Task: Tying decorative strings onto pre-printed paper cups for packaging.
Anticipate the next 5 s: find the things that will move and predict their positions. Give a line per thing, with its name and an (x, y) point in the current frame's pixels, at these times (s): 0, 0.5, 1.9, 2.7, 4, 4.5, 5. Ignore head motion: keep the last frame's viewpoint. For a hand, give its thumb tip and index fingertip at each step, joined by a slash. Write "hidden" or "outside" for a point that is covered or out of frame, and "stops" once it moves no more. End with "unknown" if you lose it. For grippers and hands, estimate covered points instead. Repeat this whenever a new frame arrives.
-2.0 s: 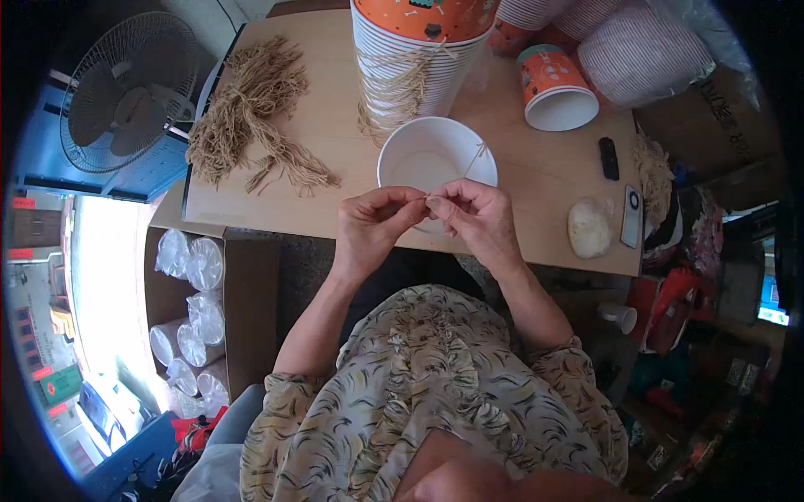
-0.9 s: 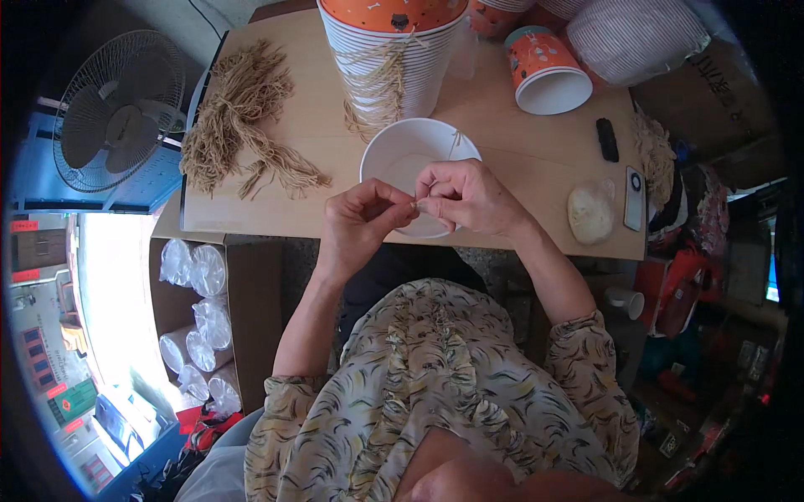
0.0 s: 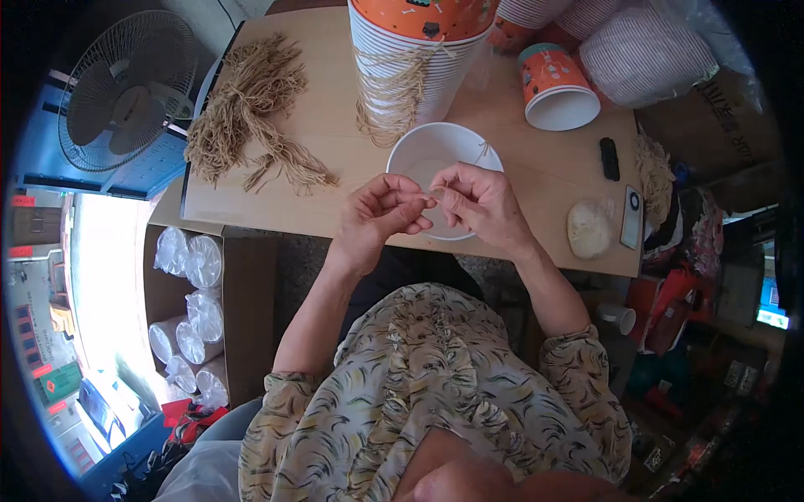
orange printed paper cup: (445, 173) (440, 176) (554, 77) hidden outside outside outside
tan twine string: (430, 193) (431, 189) (310, 274) hidden (386, 55) (393, 55) (375, 49)
left hand: (415, 201)/(416, 192) (421, 194)/(428, 186) (423, 225)/(418, 216) outside (349, 26)/(348, 42) (346, 29)/(349, 42) (322, 18)/(321, 24)
right hand: (437, 192)/(434, 197) (438, 180)/(439, 175) (718, 294)/(649, 31) unknown

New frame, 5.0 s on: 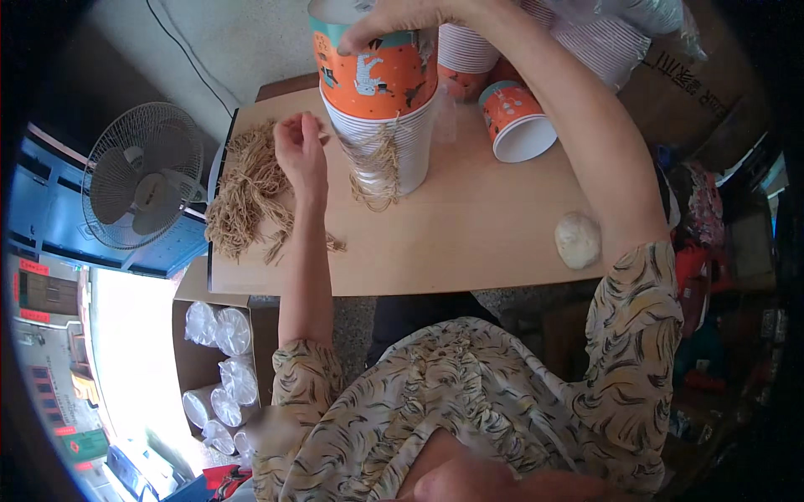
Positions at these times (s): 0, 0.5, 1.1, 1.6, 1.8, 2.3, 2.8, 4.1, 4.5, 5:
orange printed paper cup: (376, 60) (379, 65) (374, 69) (377, 70) (371, 67) (375, 82) stops
orange printed paper cup: (525, 138) (525, 138) (525, 138) (525, 138) (525, 138) (526, 137) (521, 137) (406, 227) (434, 247) (427, 222)
orange printed paper cup: (513, 113) (513, 113) (513, 113) (513, 113) (513, 113) (513, 113) (500, 113) (478, 129) stops
tan twine string: (352, 136) (393, 124) (379, 129) (379, 129) hidden hidden hidden hidden hidden hidden
tan twine string: hidden hidden hidden hidden hidden hidden hidden (277, 220) (280, 247) (364, 265)
left hand: (307, 113)/(307, 117) (396, 137)/(395, 127) (361, 136)/(337, 119) (366, 99)/(319, 63) (350, 96)/(317, 69) (439, 186)/(441, 173) (505, 141)/(502, 134) (281, 214)/(274, 221) (275, 249)/(281, 249) (419, 312)/(418, 314)
right hand: (352, 46)/outside (349, 53)/(373, 17) (331, 54)/outside (390, 49)/outside (374, 95)/(428, 12) (535, 122)/(530, 124) (515, 134)/(509, 134) (460, 245)/(453, 251) (487, 241)/(482, 242) (428, 320)/(410, 294)

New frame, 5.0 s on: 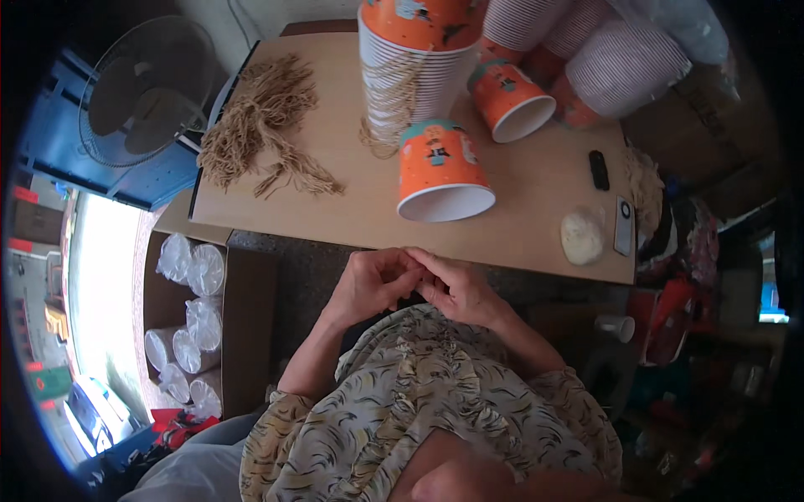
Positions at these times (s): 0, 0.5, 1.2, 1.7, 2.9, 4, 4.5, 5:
orange printed paper cup: (442, 172) (442, 172) (442, 172) (442, 172) (467, 181) (415, 168) (415, 196) (417, 196)
tan twine string: (364, 209) (471, 252) (477, 264) (462, 253) (524, 243) (461, 216) (434, 254) (436, 249)
left hand: (415, 272)/(413, 274) (427, 241)/(432, 234) (461, 276)/(464, 273) (471, 292)/(474, 283) (432, 225)/(434, 216) (410, 228)/(414, 218) (421, 262)/(420, 248) (426, 257)/(426, 249)
right hand: (422, 283)/(409, 249) (498, 239)/(483, 247) (514, 239)/(499, 242) (481, 274)/(478, 249) (530, 246)/(532, 247) (468, 222)/(465, 225) (440, 246)/(447, 251) (442, 245)/(448, 246)

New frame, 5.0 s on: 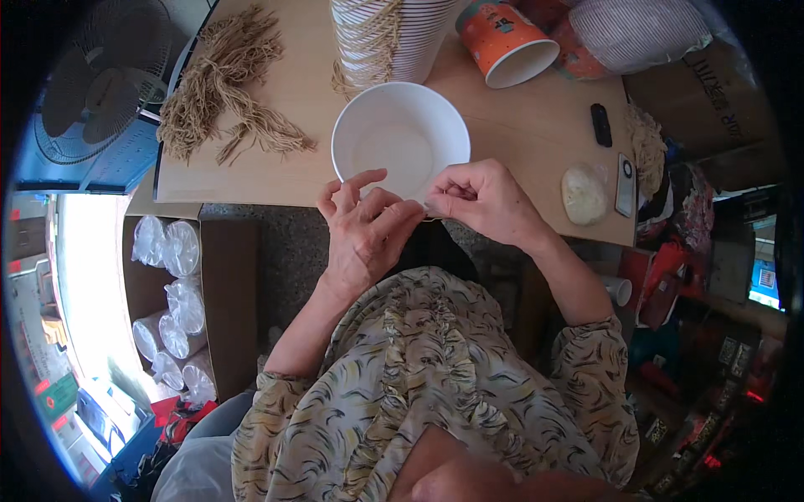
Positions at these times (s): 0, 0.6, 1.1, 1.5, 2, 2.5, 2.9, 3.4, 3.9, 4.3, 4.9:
orange printed paper cup: (401, 148) (410, 174) (417, 175) (417, 173) (420, 165) (431, 181) (438, 169) (403, 145) (366, 111) stops
tan twine string: (426, 210) (432, 221) (435, 226) (435, 227) (433, 223) (442, 160) (443, 151) (441, 153) (447, 171) (468, 165) (464, 149)
left hand: (415, 219)/(414, 210) (400, 250)/(408, 236) (403, 250)/(414, 238) (410, 249)/(418, 233) (410, 242)/(430, 225) (410, 186)/(420, 171) (425, 181)/(432, 172) (414, 169)/(418, 150) (386, 171)/(386, 146) (446, 156)/(452, 142) (457, 146)/(445, 159)
right hand: (433, 204)/(440, 206) (434, 213)/(442, 220) (436, 215)/(446, 222) (439, 220)/(445, 220) (440, 214)/(443, 214) (443, 194)/(449, 166) (443, 178)/(452, 161) (445, 161)/(451, 157) (480, 169)/(474, 177) (493, 170)/(487, 173) (475, 157)/(465, 144)

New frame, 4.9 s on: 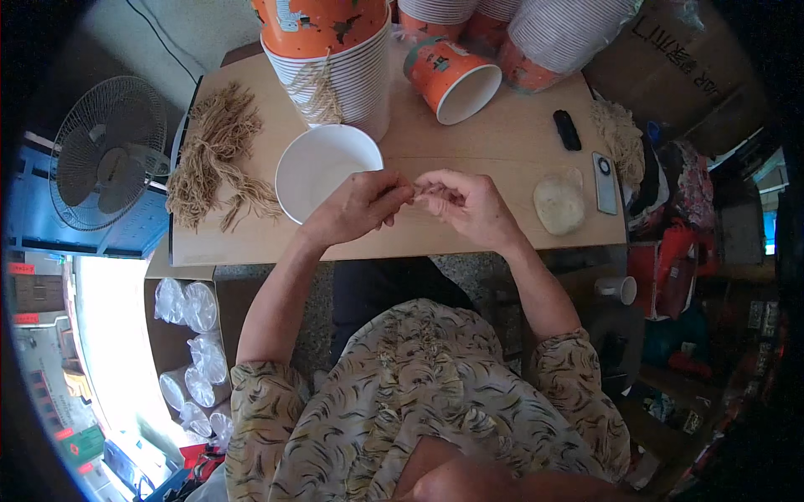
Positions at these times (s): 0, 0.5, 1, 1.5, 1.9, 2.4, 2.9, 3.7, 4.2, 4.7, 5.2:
tan twine string: (418, 192) (418, 194) (420, 195) (420, 192) (422, 196) (411, 196) (396, 201) (388, 189) (388, 195) (394, 199) (387, 204)
left hand: (410, 192)/(405, 204) (408, 194)/(402, 205) (411, 193)/(405, 198) (404, 180)/(403, 189) (405, 193)/(406, 200) (393, 208)/(395, 203) (386, 207)/(384, 195) (378, 195)/(380, 189) (379, 200)/(383, 195) (386, 210)/(386, 201) (378, 210)/(379, 205)
right hand: (429, 197)/(420, 187) (433, 191)/(420, 195) (429, 191)/(425, 199) (436, 190)/(433, 192) (434, 189)/(434, 189) (422, 182)/(418, 187) (402, 192)/(406, 198) (392, 208)/(395, 193) (395, 205)/(398, 200) (400, 195)/(402, 204) (398, 182)/(395, 193)

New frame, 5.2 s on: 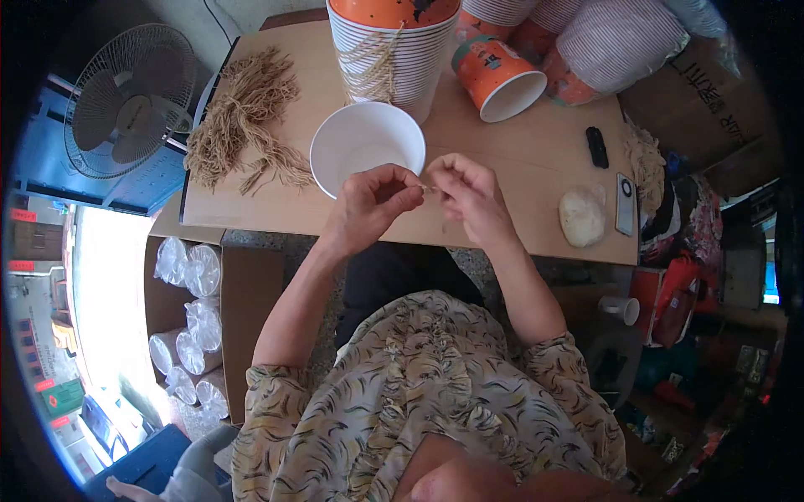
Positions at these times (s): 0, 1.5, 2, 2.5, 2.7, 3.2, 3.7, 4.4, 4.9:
tan twine string: (426, 188) (420, 186) (425, 179) (434, 174) (441, 187) (473, 172) (457, 163) (471, 171) (432, 201)
left hand: (416, 193)/(417, 189) (413, 187)/(410, 187) (411, 184)/(415, 164) (428, 185)/(426, 178) (430, 193)/(425, 187) (416, 195)/(414, 191) (469, 214)/(459, 185) (416, 254)/(413, 254) (444, 248)/(438, 240)
right hand: (440, 169)/(435, 179) (428, 184)/(425, 186) (437, 166)/(432, 169) (440, 175)/(439, 173) (451, 184)/(452, 187) (540, 163)/(534, 161) (510, 158)/(503, 168) (498, 177)/(489, 172) (445, 224)/(435, 225)

